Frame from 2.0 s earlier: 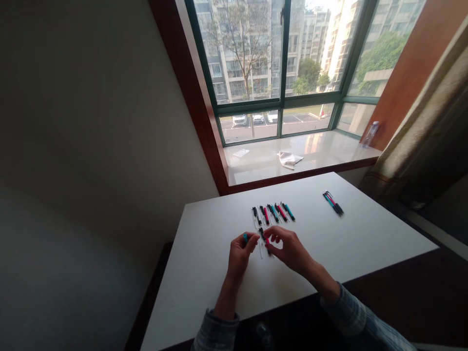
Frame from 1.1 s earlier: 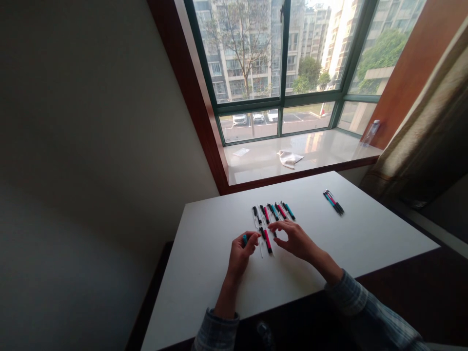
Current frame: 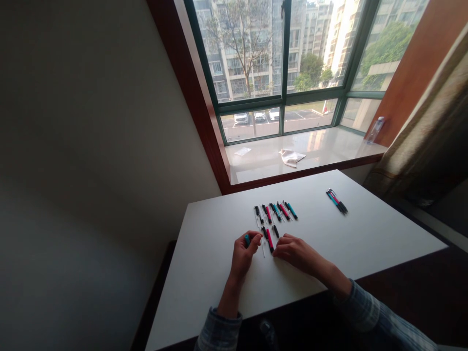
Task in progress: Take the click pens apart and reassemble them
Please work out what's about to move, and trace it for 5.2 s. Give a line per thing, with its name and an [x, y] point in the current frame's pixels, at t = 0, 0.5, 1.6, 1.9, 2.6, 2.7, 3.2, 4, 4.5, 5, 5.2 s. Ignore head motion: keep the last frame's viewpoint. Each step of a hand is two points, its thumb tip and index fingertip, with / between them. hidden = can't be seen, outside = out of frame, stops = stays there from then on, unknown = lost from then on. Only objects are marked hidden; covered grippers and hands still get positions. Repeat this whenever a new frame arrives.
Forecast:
teal pen barrel with black grip: [247, 239] [248, 239] [263, 232] [269, 231] [292, 238] [292, 237] [281, 236] [282, 242] stops
left hand: [262, 235]/[262, 238] [262, 236]/[262, 238] [255, 231]/[254, 228] [268, 242]/[267, 239] [263, 237]/[260, 236] [263, 237]/[260, 236] [265, 238]/[262, 235] [270, 241]/[267, 240] [258, 233]/[256, 227] stops
right hand: [275, 254]/[273, 260] [277, 252]/[275, 258] [272, 235]/[271, 233] [274, 221]/[271, 218] [293, 248]/[296, 249] [292, 251]/[293, 250] [284, 247]/[280, 245] [267, 239]/[268, 240] [275, 234]/[273, 237] [277, 233]/[274, 235] [298, 217]/[297, 219]

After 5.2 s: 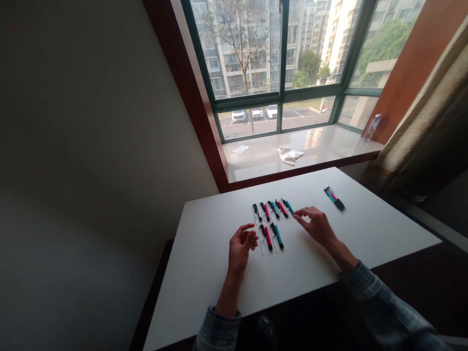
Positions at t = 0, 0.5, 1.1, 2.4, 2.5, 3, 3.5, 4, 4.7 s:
white pen with black grip: [336, 197] [336, 197] hidden [258, 234] [257, 234] [257, 234] [256, 234] [254, 232] [258, 239]
left hand: [256, 231]/[255, 226] [256, 230]/[255, 226] [258, 232]/[256, 227] [261, 234]/[263, 228] [260, 233]/[263, 228] [260, 232]/[263, 229] [260, 232]/[263, 229] [259, 232]/[259, 228] [266, 237]/[264, 234]
right hand: [296, 215]/[295, 216] [340, 203]/[341, 199] unknown

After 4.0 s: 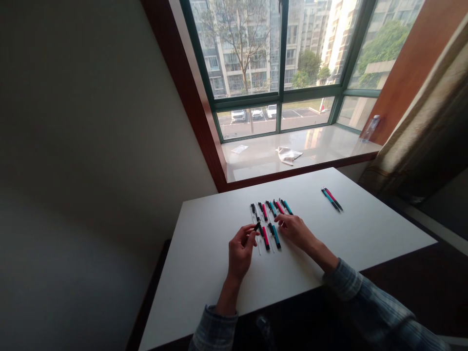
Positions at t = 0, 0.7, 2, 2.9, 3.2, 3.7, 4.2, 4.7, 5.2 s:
black pen top with clip: hidden hidden hidden hidden hidden [253, 224] [252, 218] [280, 205] [286, 233]
left hand: [257, 232]/[257, 228] [263, 237]/[261, 234] [257, 232]/[259, 230] [258, 233]/[260, 231] stops
right hand: [279, 226]/[273, 223] [260, 228]/[276, 240] [258, 226]/[256, 210] [260, 226]/[256, 212] [259, 226]/[257, 211] [255, 226]/[252, 209] [255, 221]/[251, 206] [279, 210]/[278, 199] [287, 240]/[278, 226]

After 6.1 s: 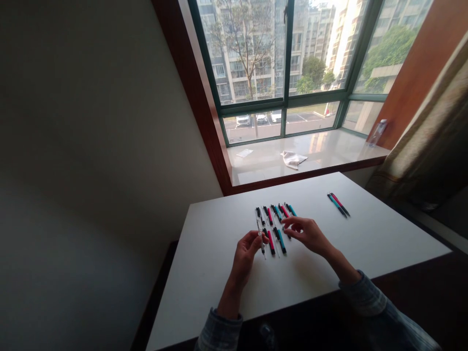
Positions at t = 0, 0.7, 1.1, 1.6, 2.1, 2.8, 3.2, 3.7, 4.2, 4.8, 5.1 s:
white pen with black grip: [262, 242] [259, 237] [251, 241] [250, 241] [244, 240] [247, 239] [254, 244] [256, 245] [257, 245] [258, 242] [258, 240]
thin white ink refill: [258, 224] [270, 231] [273, 253] [266, 248] [285, 239] [285, 239] hidden hidden hidden hidden hidden
left hand: [262, 237]/[266, 237] [264, 236]/[264, 238] [265, 240]/[266, 240] [264, 238]/[264, 243] [257, 233]/[257, 236] [260, 234]/[260, 240] [266, 239]/[269, 245] [269, 242]/[272, 240] [256, 233]/[266, 235] [257, 233]/[262, 230] [254, 232]/[252, 224]
right hand: [283, 233]/[279, 224] [278, 225]/[273, 225] [265, 245]/[265, 249] [267, 256]/[267, 254] [288, 247]/[288, 247] [287, 246]/[285, 248] [274, 248]/[267, 238] [278, 243]/[272, 235] [285, 235]/[279, 229] [264, 250]/[265, 250] [263, 249]/[263, 248]

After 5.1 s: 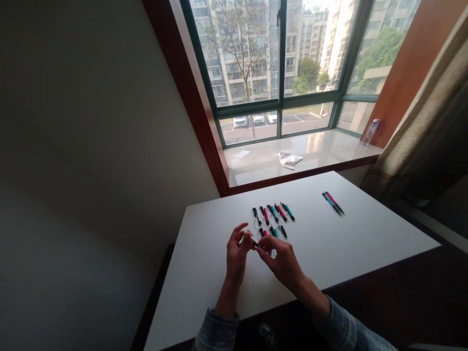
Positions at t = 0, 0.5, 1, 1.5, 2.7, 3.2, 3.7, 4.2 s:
white pen with black grip: [254, 241] [263, 232] [264, 231] [291, 223] [287, 241] stops
left hand: [250, 233]/[248, 225] [257, 236]/[254, 234] [261, 239]/[258, 236] [260, 237]/[257, 236] [271, 246]/[271, 245] [268, 243]/[266, 229] [264, 240]/[262, 227] [264, 239]/[262, 229]
right hand: [259, 250]/[259, 248] [269, 232]/[267, 228] [269, 226]/[267, 223] [294, 226]/[296, 225] [272, 246]/[271, 238] [279, 231]/[277, 231] [282, 235]/[279, 235] [313, 215]/[311, 212]

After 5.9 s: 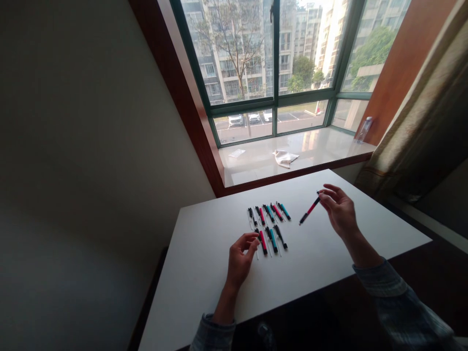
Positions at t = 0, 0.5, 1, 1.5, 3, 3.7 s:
red pen with black grip: [311, 209] [261, 239] [260, 241] [259, 242] [252, 242] [256, 249]
left hand: [258, 240]/[259, 236] [263, 245]/[262, 241] [262, 244]/[265, 241] [262, 244]/[266, 243] [256, 243]/[260, 236] [266, 248]/[266, 242]
right hand: [320, 195]/[322, 187] [260, 241]/[264, 236] [265, 237]/[266, 238] [265, 241]/[265, 231] [284, 226]/[280, 222] [259, 245]/[270, 254]

